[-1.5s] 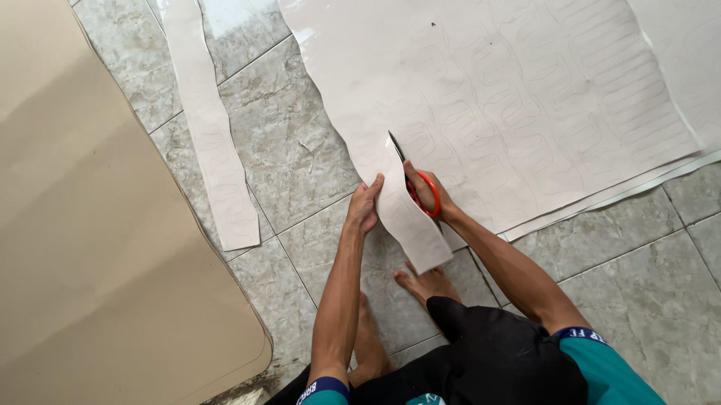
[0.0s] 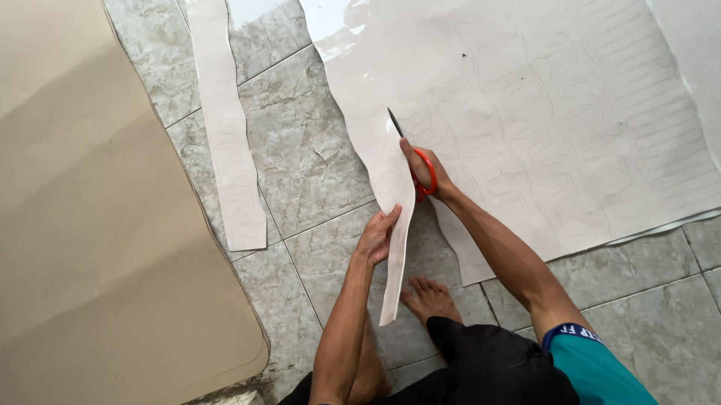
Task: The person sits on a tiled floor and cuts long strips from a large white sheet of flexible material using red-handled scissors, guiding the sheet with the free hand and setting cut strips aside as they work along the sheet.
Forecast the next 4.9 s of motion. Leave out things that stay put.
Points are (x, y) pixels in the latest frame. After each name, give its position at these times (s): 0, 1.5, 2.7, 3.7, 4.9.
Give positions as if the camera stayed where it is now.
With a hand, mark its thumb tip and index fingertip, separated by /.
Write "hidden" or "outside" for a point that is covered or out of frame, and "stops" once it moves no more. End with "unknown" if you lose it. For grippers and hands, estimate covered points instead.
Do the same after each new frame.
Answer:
red-handled scissors: (412, 155) (394, 110) (430, 112) (370, 118) (374, 58)
large white sheet with traced patterns: (518, 118) (487, 47) stops
long wavy white strip: (392, 191) (384, 169) (343, 97) (303, 128) (332, 104)
left hand: (396, 206)/(405, 209) (397, 220)/(402, 230) (373, 102)/(364, 77) (332, 109)/(321, 112) (324, 132)/(327, 107)
right hand: (403, 138)/(409, 167) (380, 93)/(392, 122) (418, 91)/(422, 121) (371, 81)/(362, 123) (367, 41)/(374, 71)

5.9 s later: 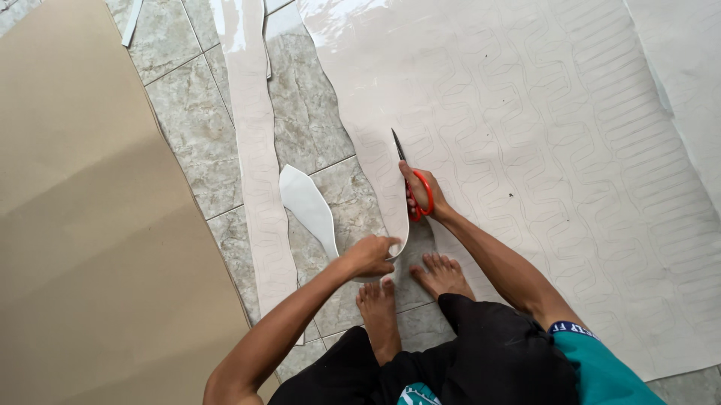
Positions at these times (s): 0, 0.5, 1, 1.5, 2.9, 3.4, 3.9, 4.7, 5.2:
red-handled scissors: (410, 178) (407, 168) (405, 155) (398, 140) (392, 86) (385, 80) (367, 59) (360, 28) (372, 26)
long wavy white strip: (394, 225) (399, 225) (389, 225) (369, 224) (365, 192) (365, 185) (359, 182) (337, 164) (267, 103)
left hand: (390, 268)/(399, 239) (405, 161)/(383, 164) (399, 184)/(381, 165) (375, 180)/(371, 171) (364, 181)/(357, 176) (358, 182)/(353, 178) (349, 181)/(344, 179) (326, 175)/(321, 167) (212, 121)/(202, 107)
right hand: (403, 163)/(410, 192) (406, 149)/(404, 179) (400, 134)/(400, 161) (390, 121)/(393, 148) (374, 67)/(386, 94) (366, 60)/(378, 90) (352, 29)/(362, 67) outside/(350, 34) (353, 9)/(367, 43)

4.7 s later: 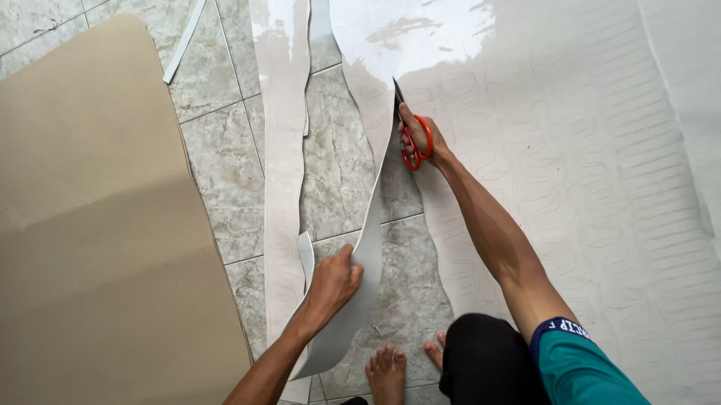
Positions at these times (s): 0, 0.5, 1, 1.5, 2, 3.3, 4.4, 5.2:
red-handled scissors: (409, 127) (420, 122) (498, 186) (436, 159) (399, 124) (387, 76) (378, 38) (369, 1)
long wavy white strip: (367, 253) (305, 184) (303, 192) (284, 182) (321, 178) (294, 176) (330, 163) (338, 154)
left hand: (356, 264)/(351, 253) (249, 199)/(240, 184) (407, 144)/(394, 102) (395, 119)/(382, 108) (373, 111)/(365, 119) (375, 115)/(369, 112) (360, 111)/(352, 88) (352, 109)/(351, 94)
right hand: (396, 96)/(397, 129) (403, 106)/(411, 135) (479, 178)/(488, 201) (413, 160)/(423, 172) (396, 98)/(392, 135) (381, 56)/(385, 94) (369, 21)/(377, 55) outside/(363, 19)

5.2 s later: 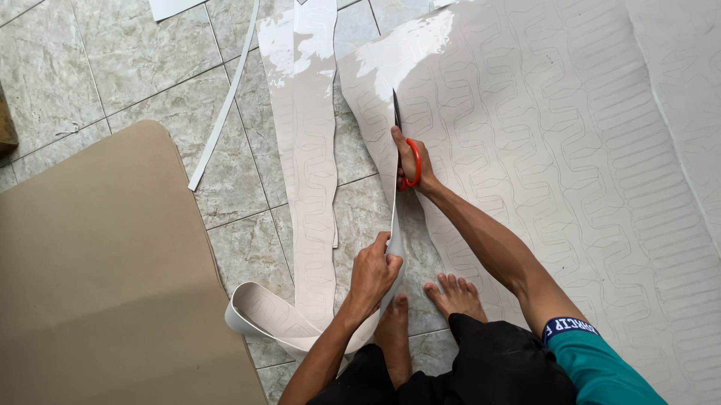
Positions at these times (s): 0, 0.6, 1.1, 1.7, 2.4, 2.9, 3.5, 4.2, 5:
red-handled scissors: (404, 144) (410, 126) (398, 116) (390, 77) (371, 172) (411, 62) (335, 84) (316, 160) (290, 262)
long wavy white strip: (381, 304) (375, 304) (386, 279) (392, 264) (394, 247) (338, 212) (279, 312) (305, 254) (304, 297)
left hand: (392, 254)/(390, 235) (386, 255)/(383, 238) (384, 257)/(380, 239) (386, 261)/(384, 246) (399, 266)/(395, 238) (307, 338)/(264, 313) outside (324, 365)/(278, 355) (333, 347)/(282, 337)
right hand: (394, 124)/(398, 157) (396, 108)/(407, 135) (382, 97)/(392, 128) (373, 47)/(380, 85) (358, 190)/(377, 159) (384, 68)/(388, 54) (299, 83)/(312, 82) (305, 170)/(317, 150) (287, 271)/(283, 256)

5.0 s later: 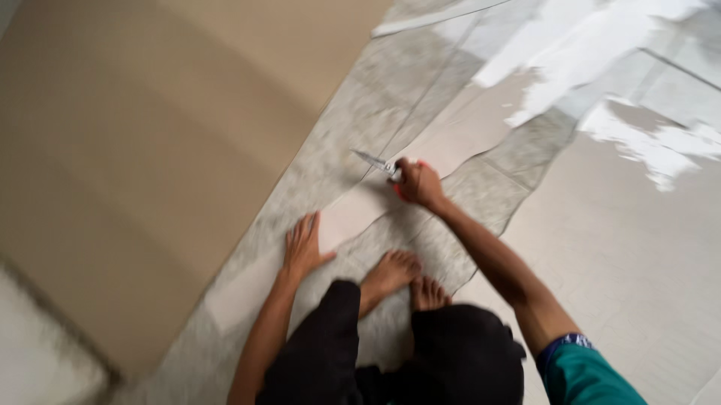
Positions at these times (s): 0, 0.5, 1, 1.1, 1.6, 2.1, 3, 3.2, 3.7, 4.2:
red-handled scissors: (393, 172) (366, 191) (406, 244) (408, 275) outside outside outside outside outside outside
large white sheet with traced patterns: (620, 270) (620, 270) (620, 270) (620, 270) outside outside outside outside outside outside
long wavy white strip: (366, 202) (331, 225) (355, 215) stops
left hand: (337, 252)/(316, 207) (310, 269)/(290, 236) (359, 248)/(360, 232) (367, 279)/(372, 261) (409, 385)/(399, 375) (470, 329)/(457, 325) (406, 392)/(404, 389) (413, 387)/(411, 382) outside/(416, 396) outside
right hand: (384, 175)/(395, 164) (359, 202)/(370, 182) (386, 245)/(414, 245) (389, 279)/(417, 281) outside outside outside outside outside outside

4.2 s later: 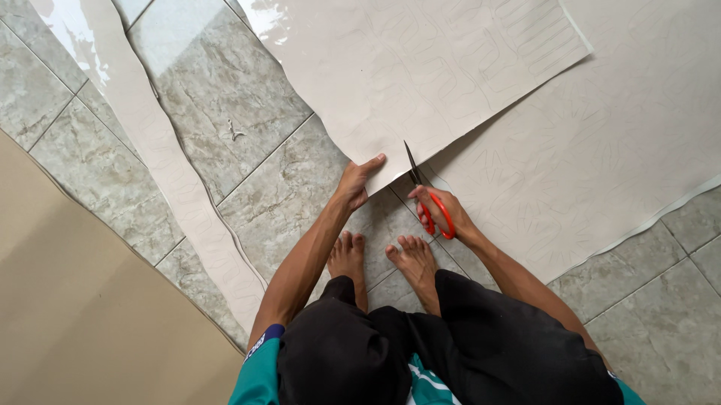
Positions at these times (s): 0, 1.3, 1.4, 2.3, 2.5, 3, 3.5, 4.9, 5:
red-handled scissors: (425, 196) (410, 180) (409, 179) (398, 175) (400, 175) (402, 169) (397, 176) (394, 160) (394, 165)
large white sheet with traced patterns: (417, 56) (417, 63) (416, 64) (421, 72) (421, 73) (421, 77) (423, 83) (435, 93) (432, 96)
left hand: (382, 155)/(386, 149) (369, 170)/(368, 158) (356, 154)/(359, 151) (363, 165)/(366, 157) (363, 167)/(365, 159) (361, 168)/(366, 164) (352, 162)/(359, 160) stops
right hand: (421, 186)/(411, 202) (400, 165)/(407, 188) (398, 165)/(407, 189) (395, 157)/(383, 188) (396, 163)/(393, 191) (393, 154)/(403, 182) (397, 159)/(391, 188) (387, 150)/(397, 177) (387, 153)/(396, 177)

